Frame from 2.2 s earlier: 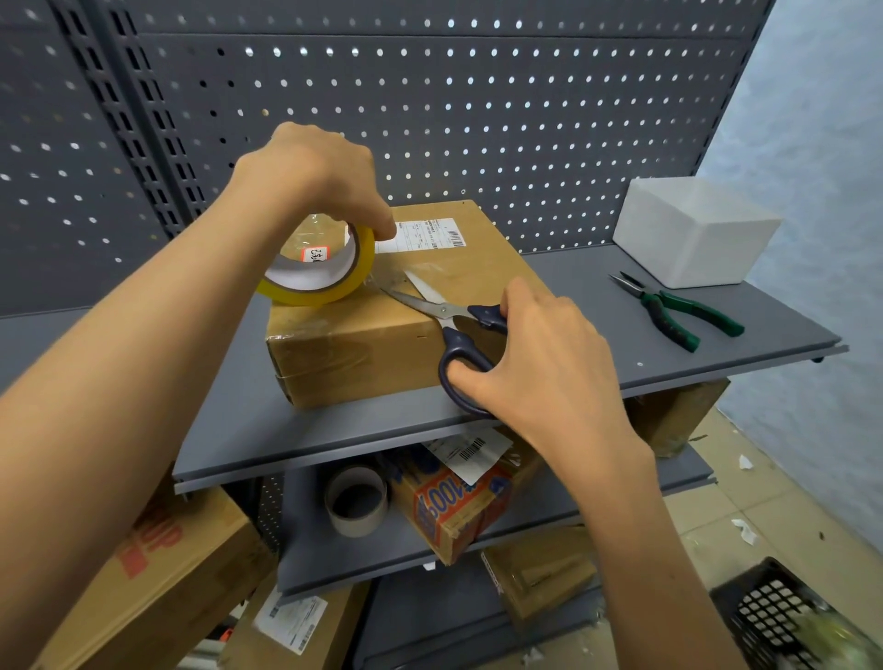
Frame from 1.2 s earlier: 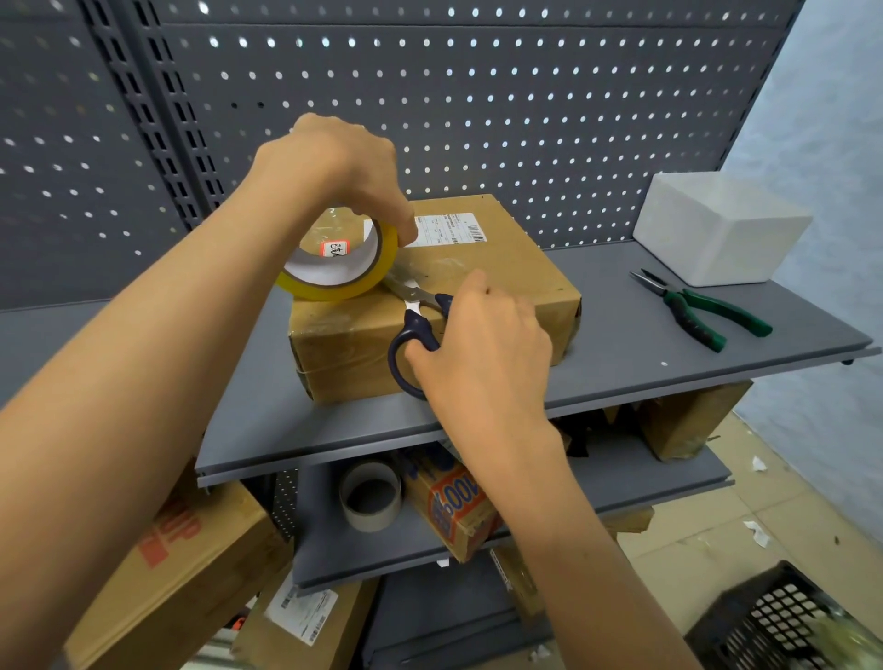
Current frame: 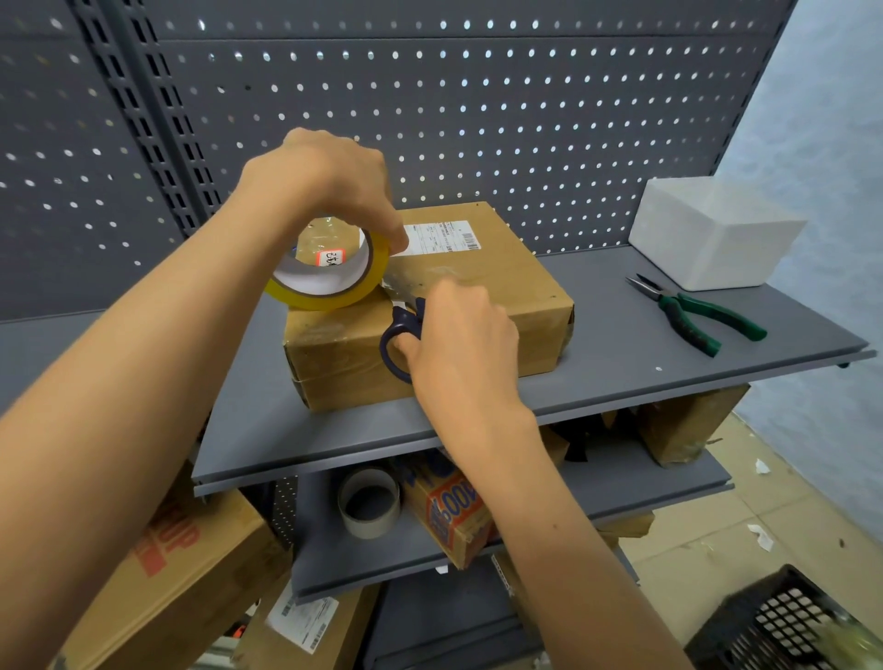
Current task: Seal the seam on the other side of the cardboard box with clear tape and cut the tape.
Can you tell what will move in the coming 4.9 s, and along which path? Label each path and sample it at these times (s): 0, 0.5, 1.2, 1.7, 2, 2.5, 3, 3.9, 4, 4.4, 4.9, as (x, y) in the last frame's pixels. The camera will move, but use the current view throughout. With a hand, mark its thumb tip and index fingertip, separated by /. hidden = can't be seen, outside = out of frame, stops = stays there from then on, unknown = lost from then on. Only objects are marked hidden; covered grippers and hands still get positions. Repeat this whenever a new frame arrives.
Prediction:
yellowish clear tape roll: (327, 261) (310, 261) (313, 261) (314, 260) (288, 258) (203, 255) (199, 348) (211, 355) stops
scissors with dark blue handles: (406, 316) (457, 268) (584, 303) (580, 319) (594, 329) stops
left hand: (408, 242)/(371, 227) (396, 229)/(363, 217) (398, 231)/(366, 223) (400, 232)/(364, 227) (363, 194)/(301, 217) (234, 239)/(196, 233) (243, 361)/(211, 352) (431, 293)/(414, 258) (433, 295)/(414, 258) (424, 289)/(394, 261) (414, 285)/(368, 255)
right hand: (403, 330)/(426, 299) (445, 273)/(493, 291) (578, 312)/(599, 314) (577, 324)/(588, 327) (588, 296)/(586, 295) (476, 240)/(460, 235) (442, 258)/(427, 251) (429, 294)/(407, 257) (429, 293)/(408, 255) (434, 290)/(436, 253) (431, 284)/(456, 251)

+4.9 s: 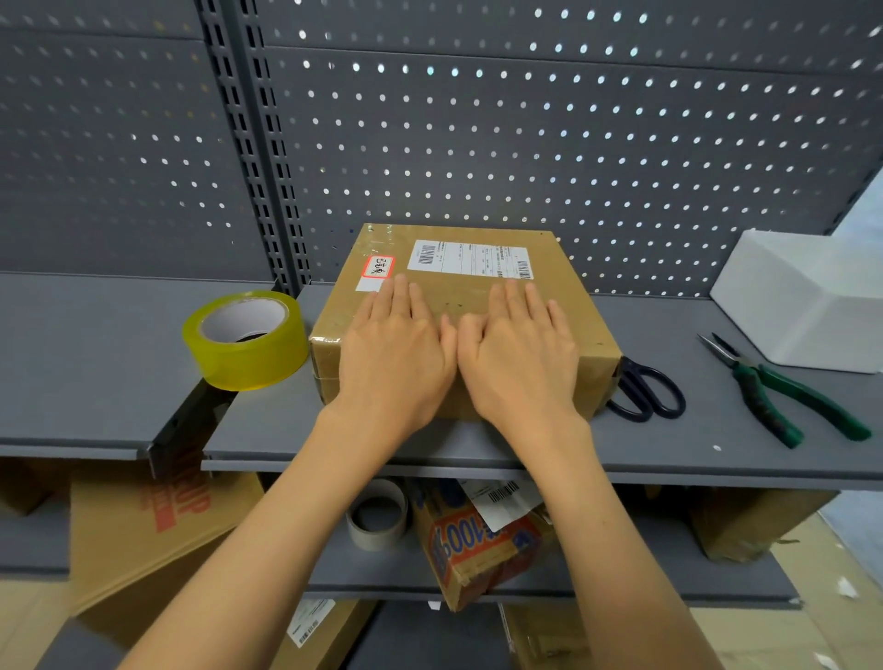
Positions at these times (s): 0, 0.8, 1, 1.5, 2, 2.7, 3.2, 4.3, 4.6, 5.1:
yellowish clear tape roll: (246, 338) (246, 338) (246, 338) (246, 338) (246, 336) (520, 333) (681, 407) (564, 442) (548, 447) (548, 466)
left hand: (448, 303)/(412, 266) (444, 317)/(406, 311) (447, 318)/(396, 306) (307, 322)/(314, 296) (284, 344)/(251, 331) (538, 336)/(535, 312) (718, 410)/(686, 388) (633, 445)/(575, 420) (614, 442)/(588, 436) (606, 469)/(559, 443)
right hand: (467, 306)/(504, 275) (472, 314)/(499, 307) (485, 320)/(502, 311) (474, 335)/(456, 333) (407, 335)/(395, 337) (525, 230)/(491, 155) (671, 335)/(635, 304) (587, 385)/(564, 370) (578, 405)/(562, 391) (581, 424)/(577, 434)

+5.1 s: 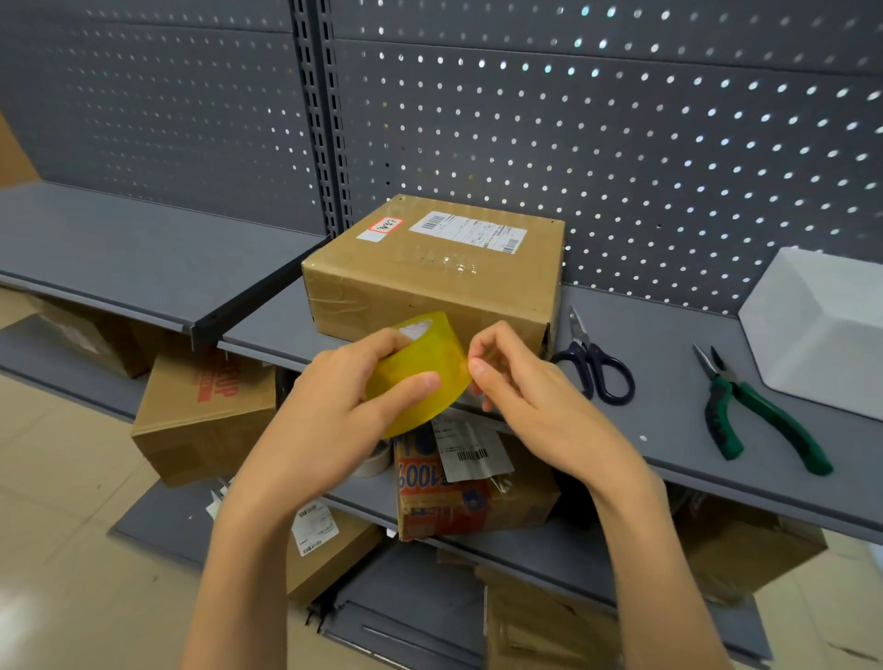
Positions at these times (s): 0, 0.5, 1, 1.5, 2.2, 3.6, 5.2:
yellowish clear tape roll: (414, 373) (398, 376) (395, 407) (471, 427) (447, 437) (464, 255) (465, 259)
left hand: (440, 374)/(434, 362) (432, 382)/(422, 364) (438, 378)/(412, 387) (519, 336)/(483, 381) (525, 377)/(459, 399) (529, 260)/(494, 229) (536, 267)/(511, 249)
right hand: (468, 358)/(466, 368) (446, 362)/(455, 390) (441, 358)/(465, 381) (518, 294)/(543, 316) (580, 332)/(584, 361) (564, 323)/(556, 348) (511, 327)/(563, 281)

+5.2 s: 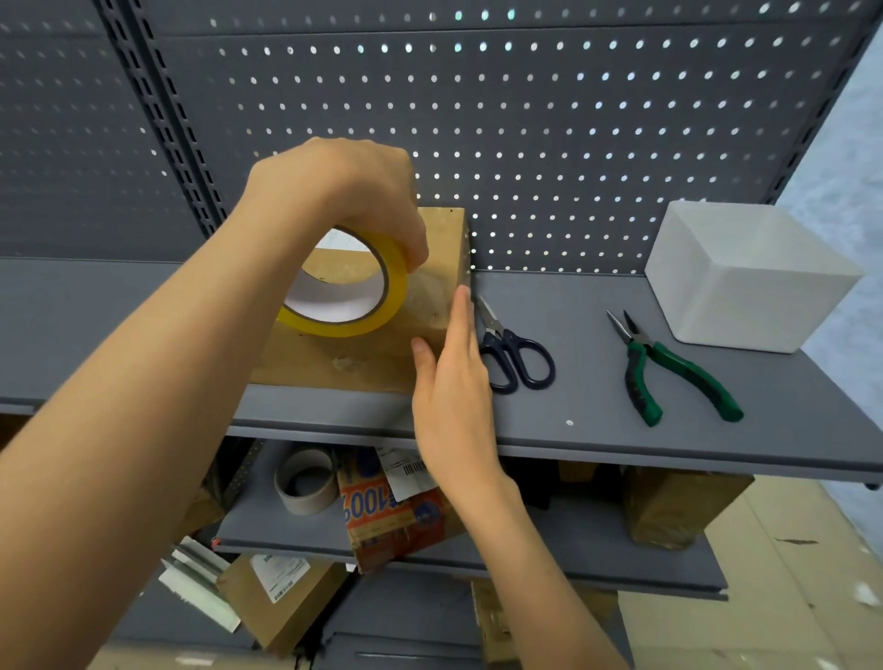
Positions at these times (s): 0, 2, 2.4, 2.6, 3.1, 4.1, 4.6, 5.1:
yellowish clear tape roll: (338, 276) (304, 270) (311, 273) (315, 272) (319, 271) (328, 269) stops
scissors with dark blue handles: (509, 347) (509, 347) (509, 347) (509, 347) (509, 347) (488, 346) (502, 329) (504, 298)
left hand: (422, 270)/(399, 252) (411, 272)/(383, 252) (408, 258)/(400, 249) (408, 258)/(396, 255) (404, 263)/(393, 257) stops
right hand: (414, 336)/(461, 277) (412, 328)/(431, 273) (411, 330)/(434, 273) (409, 329)/(432, 272) (409, 329)/(434, 274) (488, 353)/(513, 348) (518, 343)/(531, 341) (481, 313)/(525, 324)

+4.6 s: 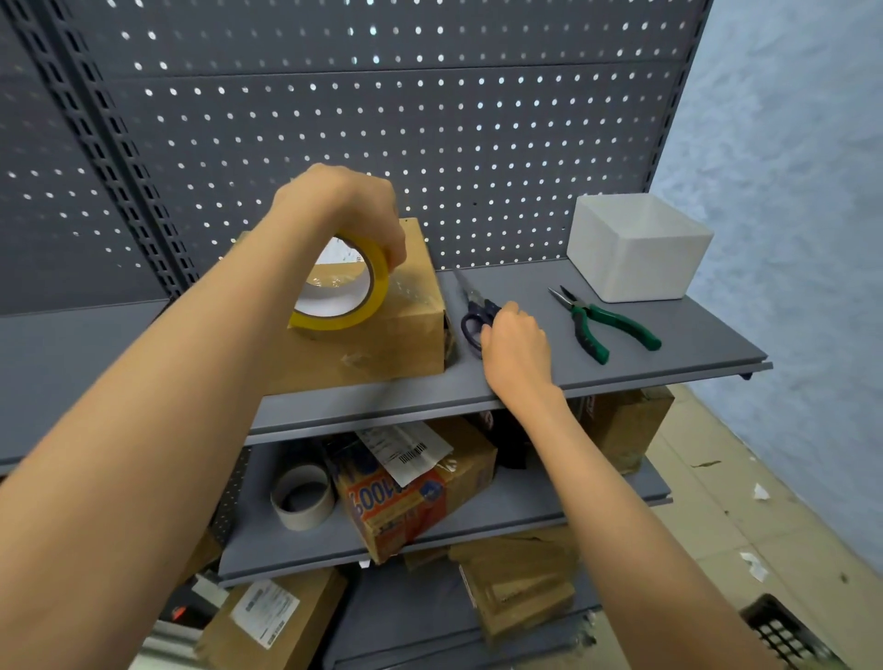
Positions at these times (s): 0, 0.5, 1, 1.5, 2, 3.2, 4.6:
scissors with dark blue handles: (477, 311) (485, 281) (482, 330) (470, 372) (447, 359) (423, 349) (499, 314)
right hand: (492, 320)/(501, 318) (469, 295)/(501, 300) (456, 353)/(523, 341) (442, 399)/(512, 387) (418, 398)/(488, 379) (422, 337)/(450, 322) (503, 321)/(516, 322)

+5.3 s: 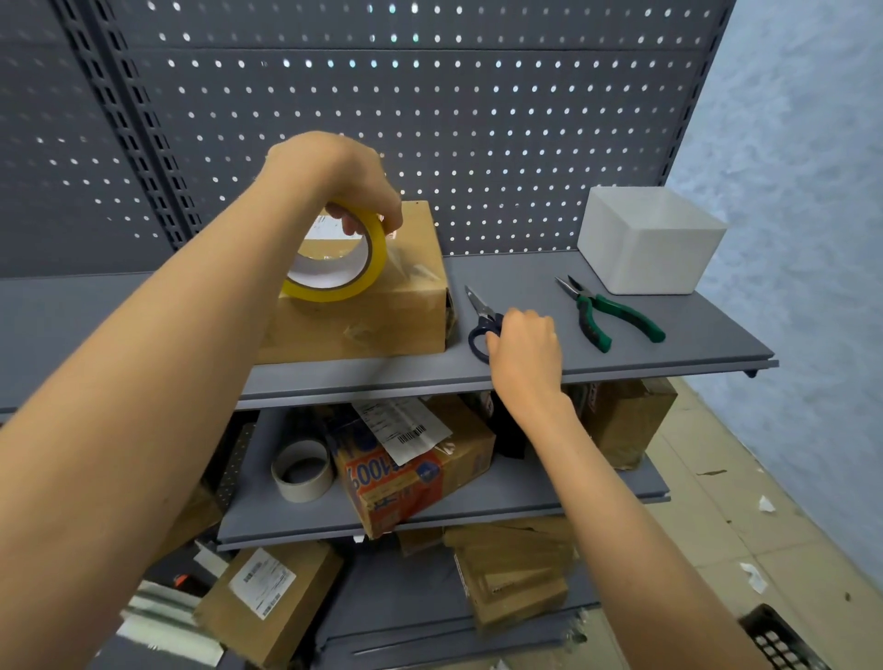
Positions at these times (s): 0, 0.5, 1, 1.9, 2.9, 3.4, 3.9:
yellowish clear tape roll: (331, 250) (285, 260) (94, 293) (105, 355) (148, 334) stops
left hand: (385, 224)/(360, 233) (366, 212)/(326, 207) (132, 269)/(85, 280) (132, 320)/(96, 323) (406, 317)/(426, 266) (430, 306)/(413, 280) (437, 280)/(434, 271)
right hand: (496, 328)/(507, 321) (486, 282)/(484, 270) (332, 272)/(323, 259) (283, 299)/(275, 285) (425, 315)/(452, 263) (441, 295)/(456, 276) (438, 271)/(445, 251)

